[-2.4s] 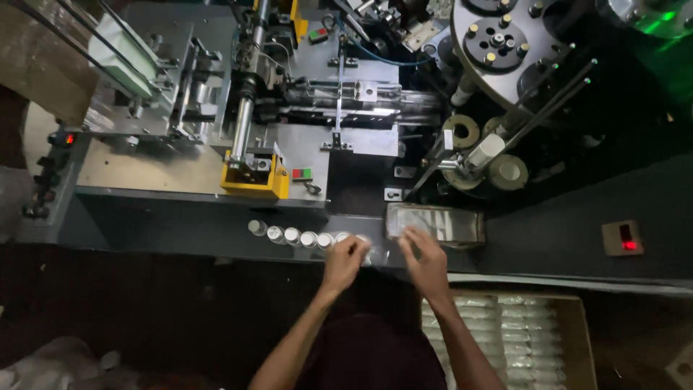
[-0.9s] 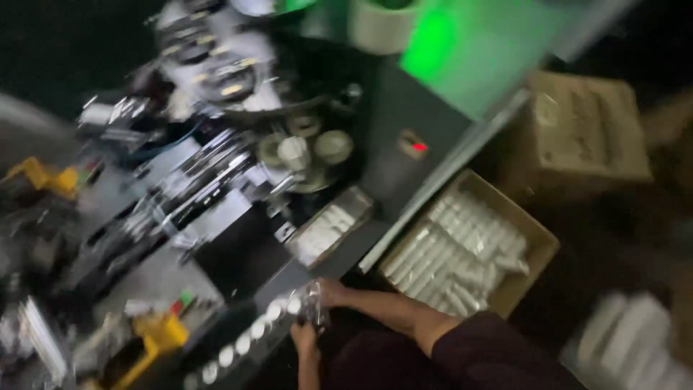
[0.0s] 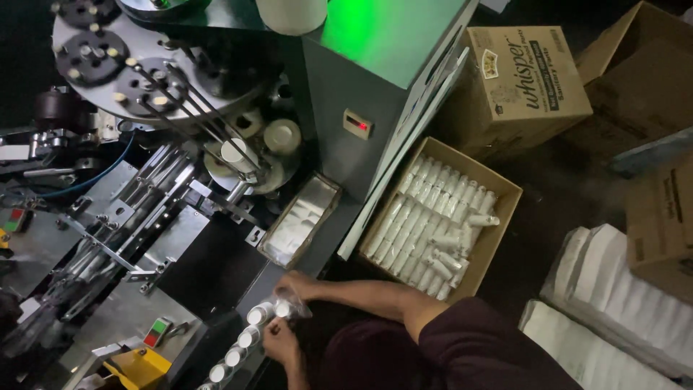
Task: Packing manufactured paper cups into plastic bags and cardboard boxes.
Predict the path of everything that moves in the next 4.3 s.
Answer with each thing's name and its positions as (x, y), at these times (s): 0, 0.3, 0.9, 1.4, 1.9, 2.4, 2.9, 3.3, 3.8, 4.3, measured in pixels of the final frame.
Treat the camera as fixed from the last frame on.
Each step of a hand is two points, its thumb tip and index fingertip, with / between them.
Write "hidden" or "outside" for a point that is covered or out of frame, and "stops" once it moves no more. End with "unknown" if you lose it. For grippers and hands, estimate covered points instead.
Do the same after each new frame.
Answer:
stack of white paper cups: (284, 309) (283, 310) (260, 327) (311, 298) hidden hidden hidden hidden hidden hidden
stack of white paper cups: (259, 314) (259, 314) (259, 314) (259, 314) (259, 314) (259, 314) (259, 314) (259, 314) (259, 314) (269, 305)
clear plastic bag: (291, 303) (286, 307) (262, 318) (322, 298) hidden hidden hidden hidden hidden hidden
clear plastic bag: hidden hidden hidden hidden (273, 241) (246, 292) (265, 330) (300, 328) (262, 310) (273, 300)
left hand: (278, 317)/(277, 320) (280, 317)/(281, 319) (254, 313)/(265, 307) (293, 303)/(297, 304) (288, 322)/(290, 317) (257, 303)/(248, 302) (231, 321)/(247, 331) (277, 326)/(290, 333) (254, 323)/(257, 322) (257, 324)/(252, 325)
right hand: (280, 300)/(276, 294) (285, 300)/(282, 294) (263, 301)/(262, 295) (303, 310)/(282, 291) (282, 242)/(279, 236) (265, 292)/(254, 286) (262, 289)/(255, 287) (287, 307)/(292, 311) (254, 301)/(262, 296) (266, 284)/(265, 284)

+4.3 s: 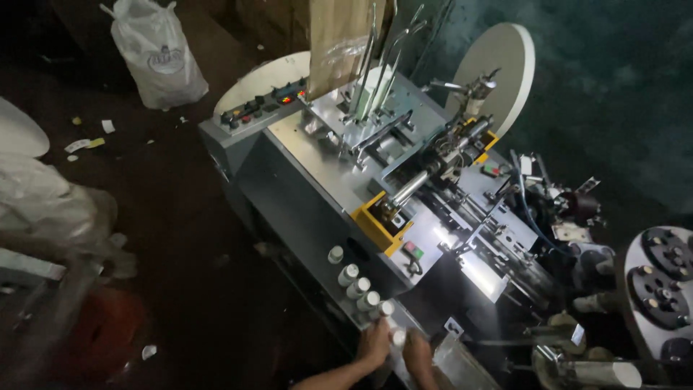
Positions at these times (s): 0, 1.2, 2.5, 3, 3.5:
stack of white paper cups: (397, 340) (367, 376) hidden hidden hidden
clear plastic bag: (397, 342) (375, 379) hidden hidden hidden
clear plastic bag: hidden hidden (467, 375) (428, 347) (407, 336)
left hand: (388, 328)/(385, 321) (424, 361)/(426, 358) (423, 381)/(422, 373) (429, 332)/(424, 336) (422, 311)/(411, 326)
right hand: (408, 335)/(407, 333) outside/(385, 389) (465, 367)/(463, 370) (452, 365)/(459, 355) (423, 344)/(419, 332)

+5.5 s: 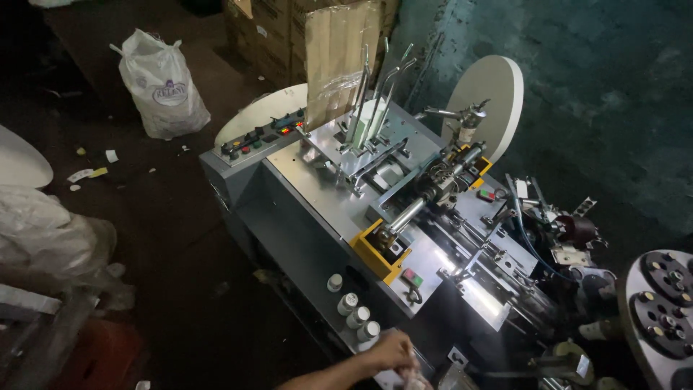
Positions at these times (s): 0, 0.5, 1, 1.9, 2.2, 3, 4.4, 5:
stack of white paper cups: (369, 330) (369, 330) (369, 330) (369, 330) (369, 330) (369, 330) (367, 369) outside
clear plastic bag: hidden hidden hidden (441, 376) (401, 375) (401, 389) (362, 368) outside
left hand: (415, 366)/(410, 365) (412, 382)/(408, 376) (405, 376)/(402, 373) (438, 372)/(432, 371) (394, 356)/(387, 360) (401, 366)/(393, 374) (362, 355)/(364, 357) (420, 384)/(415, 385)

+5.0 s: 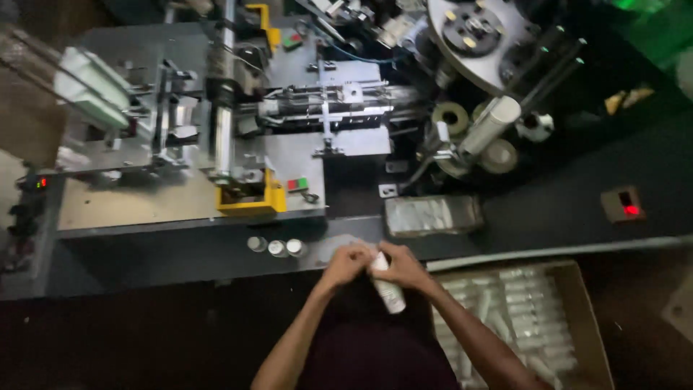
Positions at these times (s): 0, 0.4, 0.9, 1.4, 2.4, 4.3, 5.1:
stack of white paper cups: (295, 248) (295, 248) (295, 248) (295, 248) (307, 256) hidden (349, 287)
clear plastic bag: hidden hidden (402, 224) (368, 267) (309, 257) (365, 280) (348, 287)
left hand: (370, 253)/(369, 255) (368, 268)/(365, 261) (374, 257)/(362, 240) (350, 250)/(351, 262) (290, 249)/(291, 251) (359, 271)/(361, 272) (343, 293)/(348, 277)
right hand: (372, 271)/(375, 254) (412, 257)/(412, 250) (400, 240)/(399, 234) (370, 256)/(368, 244) (302, 233)/(301, 233) unknown

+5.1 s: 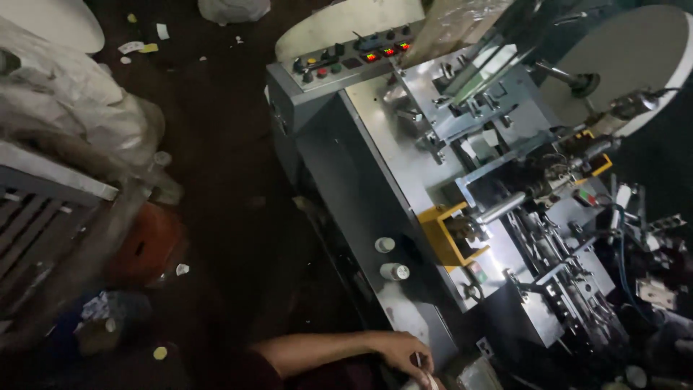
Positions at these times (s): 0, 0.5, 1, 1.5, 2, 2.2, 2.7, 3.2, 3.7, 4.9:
stack of white paper cups: (427, 382) (402, 374) hidden hidden hidden hidden hidden hidden hidden hidden
clear plastic bag: (424, 381) (398, 378) hidden hidden hidden hidden hidden hidden hidden hidden
long stack of white paper cups: outside outside outside outside (465, 330) (458, 338) (413, 298) (406, 290) stops
short stack of white paper cups: hidden hidden hidden hidden hidden hidden (375, 288) (373, 288) (386, 244) (381, 306)
short stack of paper cups: (384, 245) (384, 245) (384, 245) (384, 245) (384, 245) (384, 245) (384, 245) (384, 245) (376, 246) (412, 309)
left hand: (422, 383)/(427, 372) (399, 348)/(401, 337) (400, 344)/(405, 338) (436, 339)/(437, 330) (449, 283)/(454, 263) (418, 341)/(432, 316) (368, 300)/(380, 281) (363, 299)/(377, 282) (384, 250)/(390, 238) (373, 311)/(388, 298)

